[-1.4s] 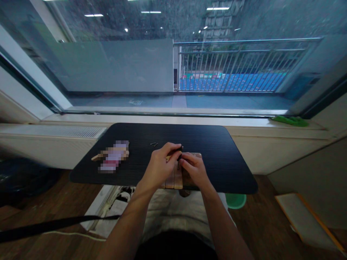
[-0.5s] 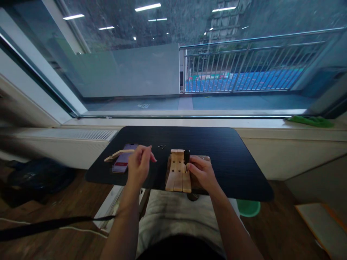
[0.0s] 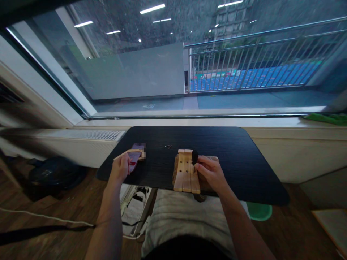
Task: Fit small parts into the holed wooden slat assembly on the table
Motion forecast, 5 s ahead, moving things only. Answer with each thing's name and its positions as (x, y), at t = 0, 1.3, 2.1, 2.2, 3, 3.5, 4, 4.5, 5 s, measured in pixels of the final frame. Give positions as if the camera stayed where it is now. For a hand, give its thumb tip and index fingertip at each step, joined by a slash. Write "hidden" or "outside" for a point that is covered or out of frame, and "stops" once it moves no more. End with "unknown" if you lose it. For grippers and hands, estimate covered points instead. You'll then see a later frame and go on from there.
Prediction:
left hand: (127, 154)/(129, 165) (198, 152)/(198, 153) (199, 154)/(198, 152) (199, 154)/(197, 152) (196, 153)/(198, 152) stops

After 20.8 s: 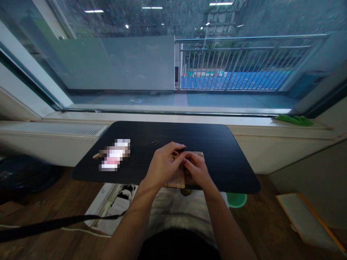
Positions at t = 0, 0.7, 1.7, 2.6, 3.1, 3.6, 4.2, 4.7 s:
right hand: (180, 159)/(179, 158) (179, 159)/(179, 159) (178, 160)/(179, 150) (184, 157)/(188, 151) (184, 156)/(186, 152) (182, 159)/(184, 153) stops

